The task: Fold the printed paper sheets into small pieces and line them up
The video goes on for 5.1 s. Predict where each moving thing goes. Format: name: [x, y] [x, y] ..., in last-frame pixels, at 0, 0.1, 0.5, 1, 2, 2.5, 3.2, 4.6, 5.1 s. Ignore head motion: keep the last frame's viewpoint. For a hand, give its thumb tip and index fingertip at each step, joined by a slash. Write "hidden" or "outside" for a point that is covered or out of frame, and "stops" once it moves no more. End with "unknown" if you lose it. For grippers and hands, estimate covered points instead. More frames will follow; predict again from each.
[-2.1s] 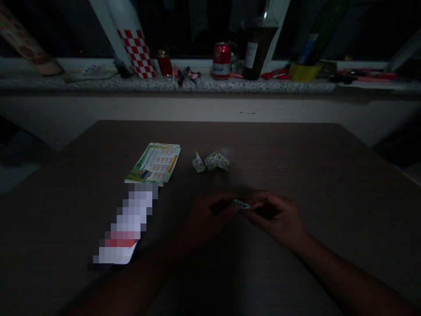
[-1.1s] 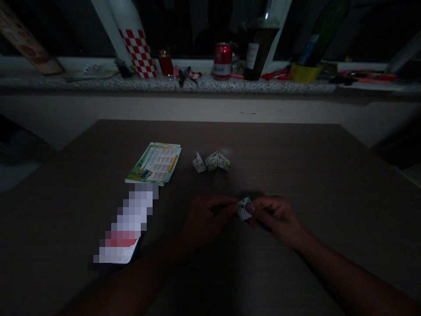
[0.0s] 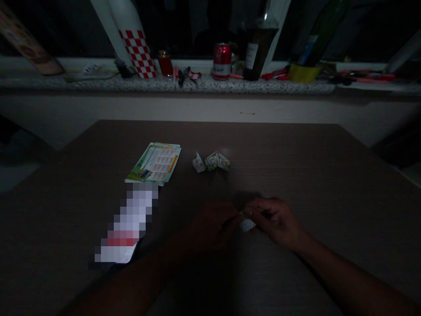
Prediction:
small folded printed paper: [247, 222] [248, 222] [245, 218] [243, 207] [241, 207] [242, 210] [243, 219] [242, 203] [241, 204]
left hand: [241, 220]/[235, 230] [241, 220]/[236, 230] [240, 212]/[233, 227] [238, 207]/[231, 224] [241, 214]/[241, 217] [241, 212]/[240, 216] [242, 213]/[240, 212] [238, 210]/[235, 211] [241, 213]/[237, 215]
right hand: [244, 210]/[245, 223] [244, 211]/[245, 223] [244, 211]/[243, 218] [246, 211]/[251, 229] [244, 214]/[249, 217] [245, 212]/[248, 217] [245, 211]/[246, 215] [244, 209]/[245, 208] [243, 212]/[247, 216]

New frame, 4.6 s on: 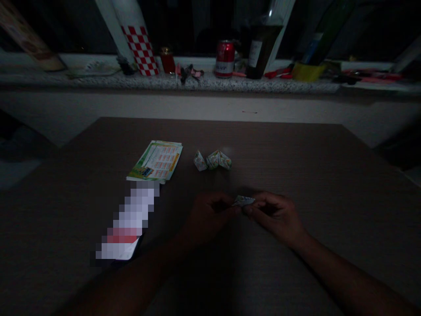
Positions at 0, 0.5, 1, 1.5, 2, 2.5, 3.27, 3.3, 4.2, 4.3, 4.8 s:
small folded printed paper: [243, 202] [243, 203] [243, 206] [244, 210] [244, 212] [243, 212] [243, 206] stops
left hand: [240, 209]/[237, 210] [243, 212]/[238, 214] [242, 212]/[233, 219] [242, 209]/[240, 214] [240, 208]/[240, 212] [244, 208]/[243, 209] [242, 209]/[241, 204] [241, 208]/[241, 205] [239, 213]/[241, 199] [239, 213]/[242, 199] [239, 214]/[246, 208]
right hand: [246, 208]/[247, 207] [245, 211]/[248, 215] [245, 214]/[247, 216] [247, 211]/[248, 215] [246, 209]/[245, 212] [245, 209]/[246, 212] [247, 207]/[245, 206] [247, 207]/[245, 206] [248, 215]/[246, 201] [249, 216]/[247, 202] [249, 214]/[245, 206]

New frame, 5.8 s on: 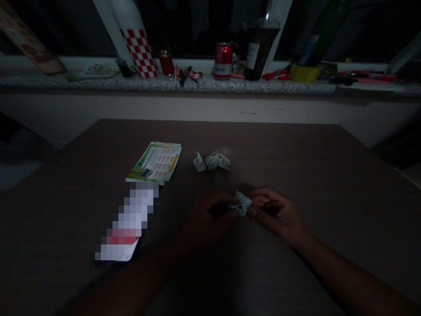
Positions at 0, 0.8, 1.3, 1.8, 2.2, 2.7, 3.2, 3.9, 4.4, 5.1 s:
small folded printed paper: [242, 204] [242, 205] [243, 211] [239, 216] [239, 221] [240, 213] [242, 203] [243, 219] [246, 218] [253, 205]
left hand: [237, 213]/[238, 205] [239, 214]/[238, 202] [244, 213]/[239, 222] [244, 213]/[242, 221] [243, 212]/[238, 222] [241, 204]/[236, 214] [242, 207]/[236, 213] [240, 210]/[240, 214] [239, 208]/[236, 213] [239, 213]/[238, 216]
right hand: [249, 210]/[247, 201] [242, 217]/[248, 224] [241, 223]/[249, 230] [242, 219]/[251, 230] [242, 219]/[255, 233] [243, 215]/[249, 231] [244, 212]/[250, 226] [244, 209]/[246, 216] [248, 206]/[249, 213] [263, 190]/[258, 195]

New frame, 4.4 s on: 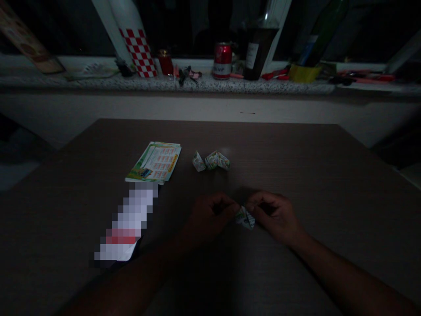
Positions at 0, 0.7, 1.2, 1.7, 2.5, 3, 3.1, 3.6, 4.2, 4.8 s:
small folded printed paper: [245, 218] [253, 205] [259, 210] [254, 220] [241, 213] [246, 216] [245, 217] [247, 220] [237, 210] [242, 211]
left hand: [239, 207]/[236, 212] [238, 212]/[237, 215] [251, 237]/[247, 237] [257, 235]/[244, 233] [239, 212]/[230, 227] [243, 216]/[233, 230] [243, 217]/[233, 231] [245, 222]/[233, 235] [233, 203]/[239, 210] [236, 216]/[239, 211]
right hand: [247, 205]/[249, 212] [262, 190]/[258, 195] [265, 189]/[261, 196] [253, 199]/[253, 205] [247, 212]/[253, 222] [248, 215]/[259, 233] [248, 214]/[258, 234] [248, 209]/[261, 230] [249, 211]/[246, 208] [245, 216]/[243, 213]

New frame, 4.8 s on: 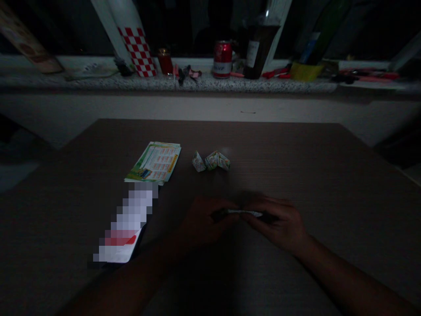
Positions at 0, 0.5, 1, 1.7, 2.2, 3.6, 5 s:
small folded printed paper: [242, 212] [244, 212] [243, 213] [247, 223] [248, 223] [247, 218] [247, 208]
left hand: [236, 217]/[239, 212] [237, 215]/[242, 218] [240, 218]/[242, 211] [243, 226]/[243, 231] [241, 226]/[240, 231] [230, 216]/[229, 216] [244, 221]/[239, 226]
right hand: [245, 218]/[244, 214] [246, 216]/[246, 220] [247, 216]/[246, 217] [250, 225]/[251, 229] [257, 224]/[261, 230] [254, 221]/[254, 223] [251, 208]/[251, 203]

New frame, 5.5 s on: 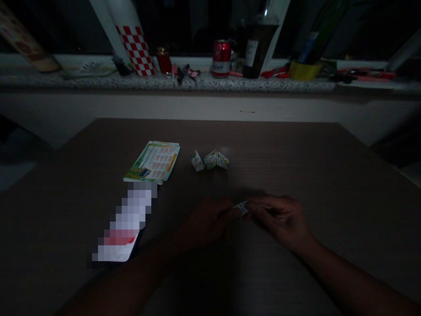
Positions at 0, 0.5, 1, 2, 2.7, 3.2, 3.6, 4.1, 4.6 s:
small folded printed paper: [241, 208] [242, 204] [243, 202] [234, 203] [235, 207] [237, 208] [233, 207] [235, 205] [234, 204]
left hand: [242, 211]/[241, 224] [237, 206]/[238, 208] [239, 212]/[240, 202] [230, 210]/[236, 195] [232, 211]/[231, 198] [237, 211]/[232, 199] [231, 207]/[228, 196] [238, 211]/[231, 198] [236, 206]/[229, 194]
right hand: [249, 208]/[243, 204] [254, 201]/[246, 198] [246, 211]/[245, 196] [241, 209]/[233, 192] [242, 208]/[241, 198] [243, 208]/[249, 204] [243, 209]/[238, 213] [243, 207]/[237, 211] [237, 214]/[229, 205]

